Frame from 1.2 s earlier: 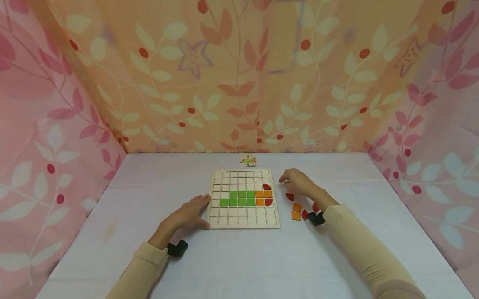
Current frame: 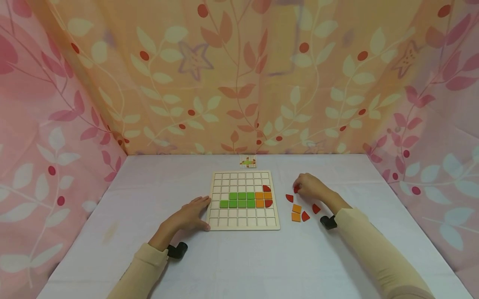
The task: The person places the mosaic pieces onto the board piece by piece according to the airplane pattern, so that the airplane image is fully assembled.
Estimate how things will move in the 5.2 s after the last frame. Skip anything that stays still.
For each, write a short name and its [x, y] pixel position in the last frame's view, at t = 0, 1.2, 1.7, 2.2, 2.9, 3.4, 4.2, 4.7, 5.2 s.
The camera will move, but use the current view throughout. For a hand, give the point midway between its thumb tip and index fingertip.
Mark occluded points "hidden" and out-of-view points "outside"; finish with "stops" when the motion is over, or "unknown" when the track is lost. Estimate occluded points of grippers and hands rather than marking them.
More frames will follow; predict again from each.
red quarter-circle mosaic piece: [296, 189] [299, 190] [298, 189] [285, 185] [273, 184] [265, 184] [247, 187] [235, 190] [225, 195]
right hand: [296, 191] [299, 193] [297, 192] [284, 188] [272, 186] [264, 186] [246, 191] [234, 192] [223, 197]

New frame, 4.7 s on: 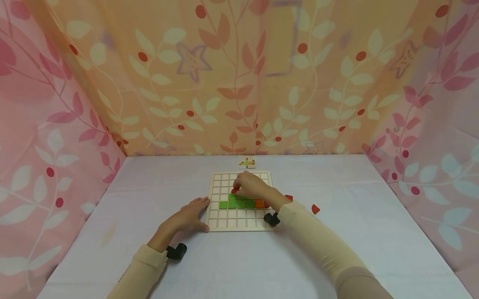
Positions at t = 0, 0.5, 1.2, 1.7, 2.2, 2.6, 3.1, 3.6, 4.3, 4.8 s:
red quarter-circle mosaic piece: [234, 191] [224, 195] stops
right hand: [233, 193] [223, 198] [222, 199] [224, 196] [238, 194] [255, 191] [274, 195] [288, 200] [295, 202] [296, 203]

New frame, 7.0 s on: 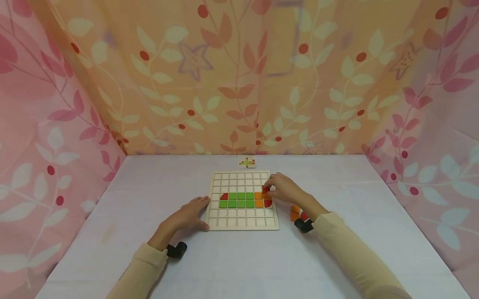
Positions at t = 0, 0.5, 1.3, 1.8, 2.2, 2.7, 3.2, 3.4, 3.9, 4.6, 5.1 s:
red quarter-circle mosaic piece: [266, 190] [247, 192] [218, 199] [215, 202] stops
right hand: [264, 193] [245, 195] [216, 202] [212, 206] [213, 207] [213, 206] [222, 202] [232, 202] [260, 200] [289, 207] [296, 210]

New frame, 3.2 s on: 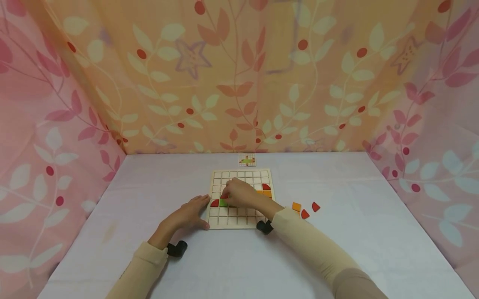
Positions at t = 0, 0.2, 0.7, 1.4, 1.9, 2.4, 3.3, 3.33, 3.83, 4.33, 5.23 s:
right hand: [222, 201] [232, 201] [260, 199] [289, 206] [296, 209] stops

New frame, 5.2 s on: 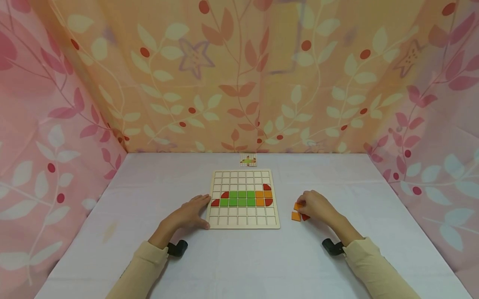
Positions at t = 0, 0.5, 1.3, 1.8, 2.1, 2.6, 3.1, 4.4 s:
orange square mosaic piece: [298, 207] [297, 203] [287, 193] [272, 186] [262, 183] [249, 183] [242, 186] [242, 188]
right hand: [298, 210] [297, 207] [286, 196] [271, 189] [260, 186] [247, 186] [240, 187] [245, 186]

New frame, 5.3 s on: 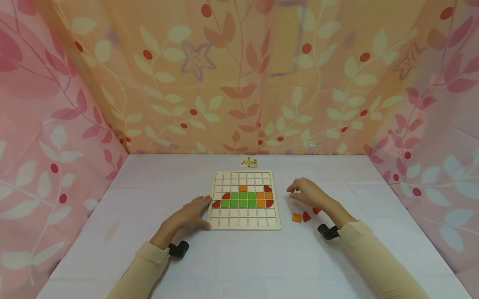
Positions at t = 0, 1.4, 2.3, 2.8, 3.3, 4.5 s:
right hand: [288, 196] [317, 215] [319, 216] [320, 216] [320, 216] [318, 212]

